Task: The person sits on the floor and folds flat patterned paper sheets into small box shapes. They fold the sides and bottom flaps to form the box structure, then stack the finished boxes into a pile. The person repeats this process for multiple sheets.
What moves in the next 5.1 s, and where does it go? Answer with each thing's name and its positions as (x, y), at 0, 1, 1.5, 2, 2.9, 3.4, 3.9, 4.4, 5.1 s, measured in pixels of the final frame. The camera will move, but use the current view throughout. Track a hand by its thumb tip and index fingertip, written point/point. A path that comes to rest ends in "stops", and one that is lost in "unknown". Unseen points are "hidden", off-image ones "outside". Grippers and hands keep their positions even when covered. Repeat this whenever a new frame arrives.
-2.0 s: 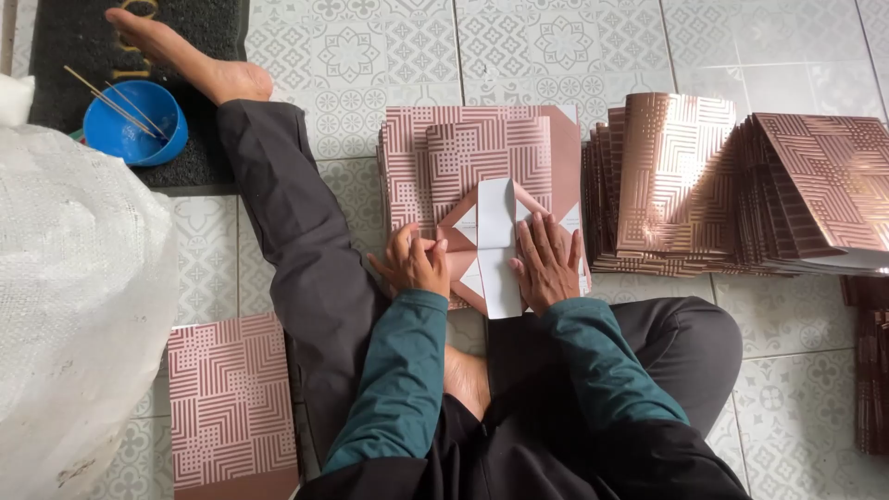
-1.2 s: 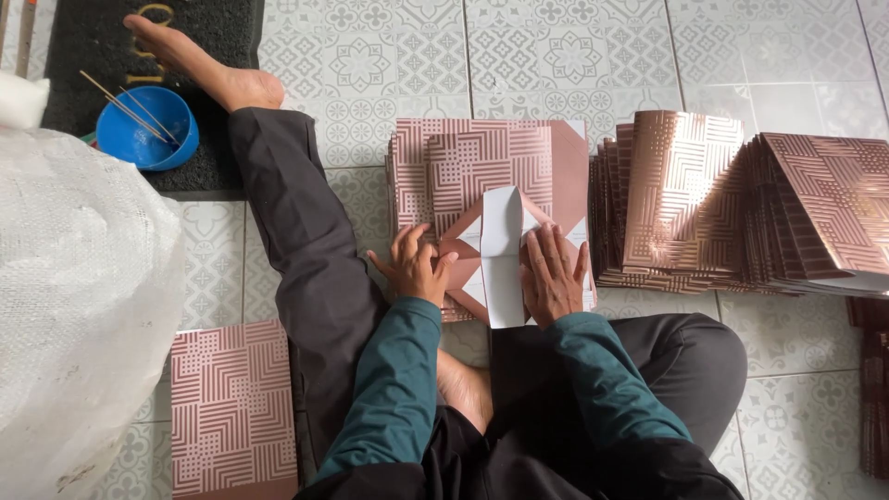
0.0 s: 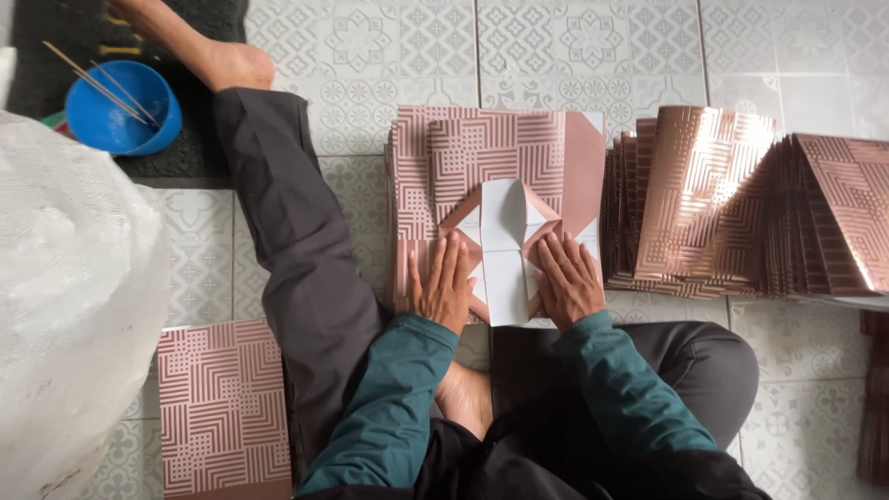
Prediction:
left hand: (474, 274)/(464, 244) (493, 275)/(487, 245) (473, 244)/(471, 229) (475, 225)/(470, 229) (477, 274)/(475, 242) (485, 334)/(488, 253) (477, 301)/(495, 271) (487, 271)/(474, 257) (486, 271)/(493, 246)
right hand: (536, 273)/(539, 242) (500, 281)/(491, 252) (542, 238)/(535, 218) (547, 226)/(544, 218) (539, 247)/(549, 216) (542, 331)/(532, 261) (540, 307)/(539, 289) (545, 264)/(552, 262) (565, 276)/(569, 240)

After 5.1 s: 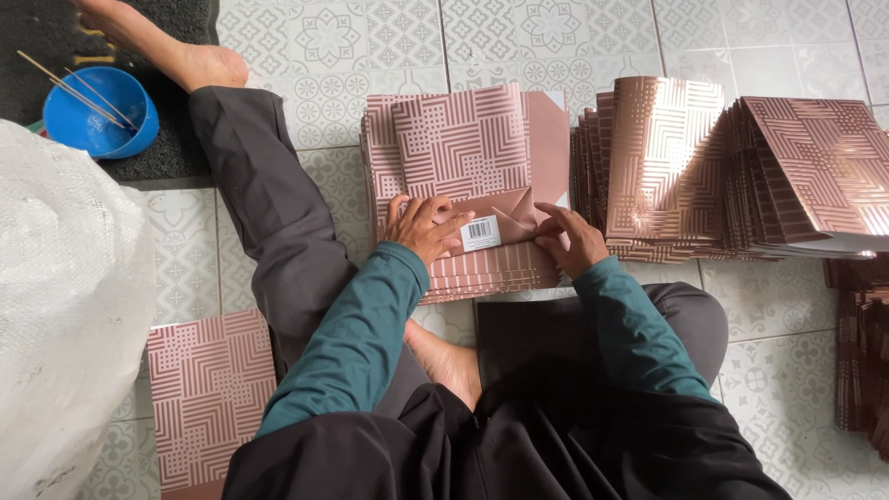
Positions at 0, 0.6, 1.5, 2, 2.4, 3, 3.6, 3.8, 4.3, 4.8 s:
left hand: (460, 241)/(465, 216) (455, 235)/(466, 216) (454, 237)/(472, 211) (481, 239)/(499, 209) (477, 236)/(495, 205) (467, 235)/(482, 208) (470, 236)/(484, 209) (470, 236)/(484, 209) (467, 249)/(455, 218) (462, 248)/(437, 217)
right hand: (536, 241)/(537, 205) (476, 262)/(475, 221) (479, 275)/(469, 256) (531, 263)/(526, 239) (500, 244)/(494, 214) (515, 263)/(515, 234) (501, 232)/(515, 202) (489, 228)/(510, 190) (482, 233)/(485, 195) (475, 233)/(477, 194)

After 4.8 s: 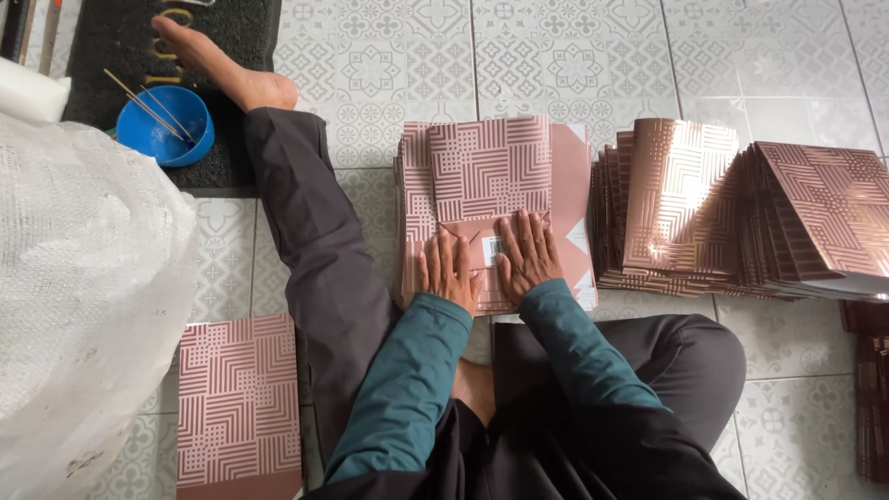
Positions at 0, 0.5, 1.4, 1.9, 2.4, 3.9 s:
rose-gold patterned folded paper bag: (492, 192) (492, 190) (468, 177) (471, 202) (632, 178) (633, 203)
stack of folded rose-gold paper bags: (672, 206) (672, 206) (672, 206) (672, 206) (672, 206) (621, 219)
left hand: (484, 271)/(462, 240) (472, 279)/(453, 244) (467, 242)/(455, 223) (408, 261)/(403, 239) (588, 238)/(560, 208) (616, 236)/(577, 213)
right hand: (497, 258)/(500, 221) (497, 256)/(499, 219) (533, 223)/(553, 190) (518, 239)/(516, 239) (681, 224)/(695, 210) (660, 234)/(687, 225)

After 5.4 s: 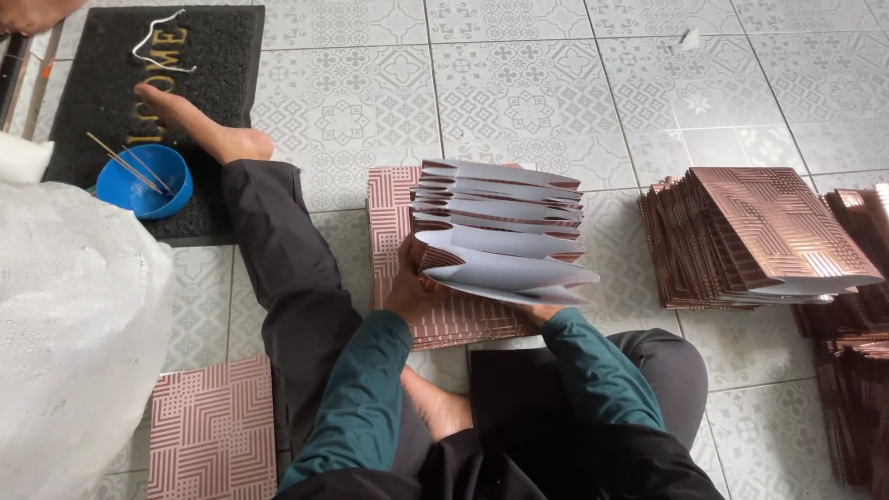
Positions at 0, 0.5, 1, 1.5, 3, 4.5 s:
stack of folded rose-gold paper bags: (500, 239) (500, 250) (494, 225) (484, 230) (501, 226) (469, 236)
left hand: (446, 293)/(413, 244) (468, 297)/(431, 241) (442, 257)/(432, 254) (439, 252)/(425, 256) (482, 294)/(467, 276) (444, 276)/(439, 269)
right hand: (511, 276)/(514, 254) (510, 269)/(520, 253) (520, 257)/(523, 258) (545, 231)/(520, 248) (551, 222)/(533, 244) (527, 224)/(523, 224)

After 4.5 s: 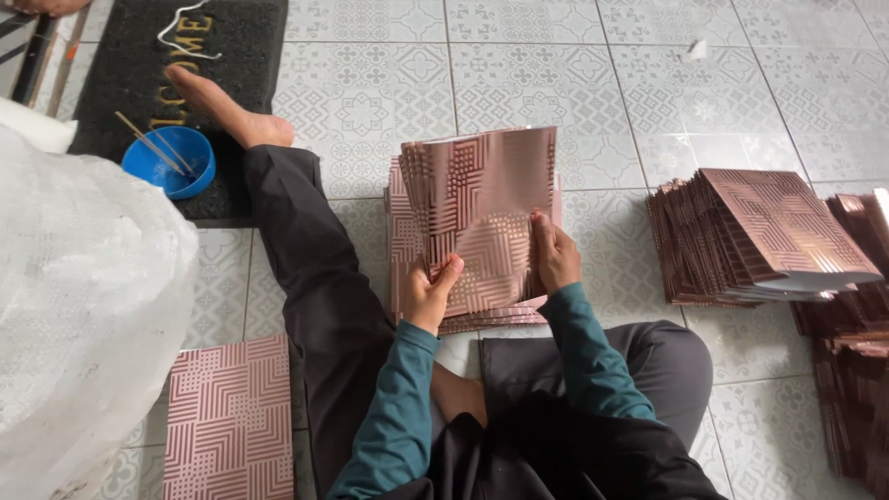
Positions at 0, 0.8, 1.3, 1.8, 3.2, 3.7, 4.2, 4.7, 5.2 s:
stack of folded rose-gold paper bags: (482, 222) (581, 202) (792, 173) (817, 187) (768, 226) (794, 215) (800, 215) (789, 209) (789, 209)
left hand: (459, 257)/(453, 252) (548, 230)/(531, 218) (764, 198)/(718, 190) (834, 208)/(773, 205) (755, 246)/(689, 232) (801, 237)/(720, 225) (799, 223)/(706, 216) (605, 223)/(551, 200) (428, 275)/(392, 248)
right hand: (539, 212)/(533, 213) (655, 223)/(646, 211) (875, 202)/(853, 211) (878, 203)/(869, 206) (800, 240)/(790, 246) (827, 233)/(814, 239) (847, 228)/(864, 223) (755, 222)/(769, 207) (541, 253)/(571, 232)

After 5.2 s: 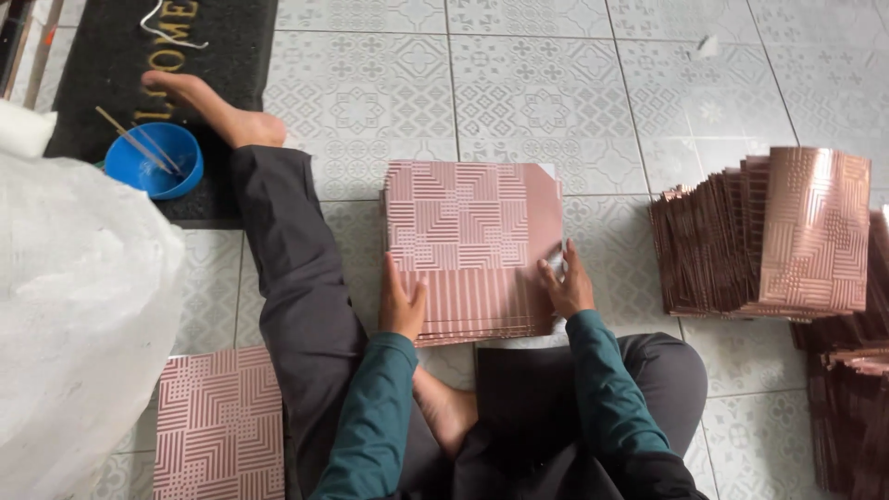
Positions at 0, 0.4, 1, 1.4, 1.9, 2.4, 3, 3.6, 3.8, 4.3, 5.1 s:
left hand: (424, 282)/(388, 254) (415, 238)/(381, 217) (423, 273)/(385, 240) (429, 307)/(392, 263) (426, 301)/(390, 266) (420, 302)/(381, 264) (408, 276)/(391, 267) (403, 273)/(385, 247) (404, 260)/(387, 233) (401, 279)/(392, 276) (393, 275)/(390, 279)
right hand: (540, 262)/(571, 240) (546, 200)/(568, 197) (529, 260)/(564, 232) (525, 263)/(567, 239) (555, 251)/(570, 236) (556, 246)/(559, 248) stops

